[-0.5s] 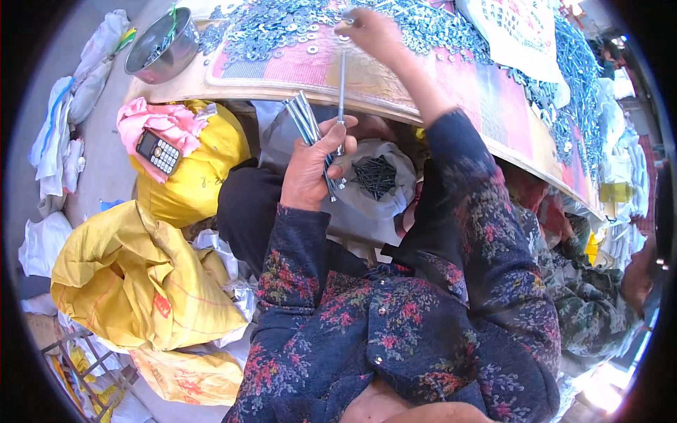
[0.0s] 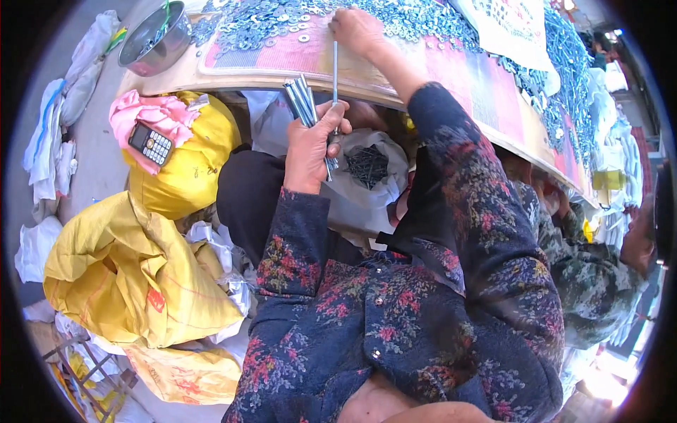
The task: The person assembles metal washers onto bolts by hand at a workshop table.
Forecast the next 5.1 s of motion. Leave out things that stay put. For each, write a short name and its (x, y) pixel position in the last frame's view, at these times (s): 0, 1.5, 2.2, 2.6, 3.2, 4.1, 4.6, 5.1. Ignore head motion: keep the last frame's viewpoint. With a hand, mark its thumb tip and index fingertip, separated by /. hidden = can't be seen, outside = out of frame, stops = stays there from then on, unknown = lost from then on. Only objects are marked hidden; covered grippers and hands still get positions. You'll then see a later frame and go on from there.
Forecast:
bundle of long metal bolts: (306, 114) (303, 109) (343, 116) (346, 112) (346, 114) (312, 111) (312, 113) (297, 116)
single long metal bolt: (335, 76) (330, 73) (382, 84) (387, 84) (387, 88) (346, 70) (343, 69) (321, 74)
left hand: (340, 103)/(342, 105) (336, 102)/(340, 107) (376, 121)/(379, 127) (384, 117)/(378, 120) (381, 122)/(376, 125) (353, 109)/(347, 112) (350, 111)/(348, 109) (341, 113)/(336, 110)
right hand: (332, 25)/(338, 22) (350, 25)/(353, 22) (393, 59)/(393, 62) (426, 40)/(433, 45) (407, 59)/(402, 55) (377, 62)/(366, 69) (372, 87)/(370, 74) (328, 175)/(317, 159)

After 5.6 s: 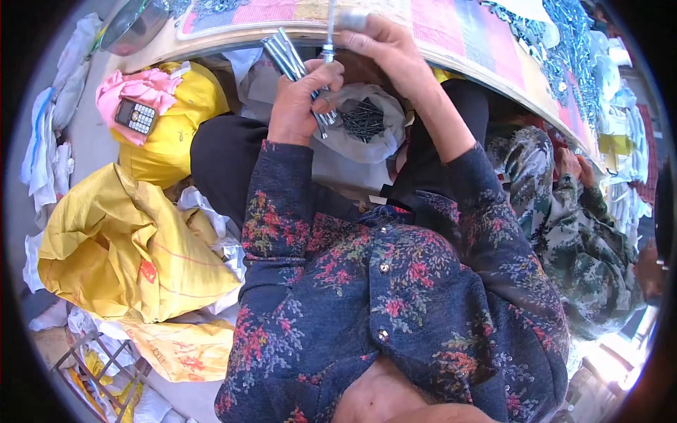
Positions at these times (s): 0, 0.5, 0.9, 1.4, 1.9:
bundle of long metal bolts: (294, 70) (334, 86) (362, 75) (364, 80) (365, 83)
single long metal bolt: (330, 32) (357, 41) (376, 49) (397, 59) (401, 64)
left hand: (331, 70)/(333, 68) (357, 102)/(357, 103) (383, 85)/(394, 93) (390, 85)/(395, 95) (385, 91)/(385, 103)
right hand: (339, 44)/(335, 42) (364, 74)/(363, 76) (375, 53)/(370, 55) (427, 20)/(422, 26) (488, 8)/(486, 5)

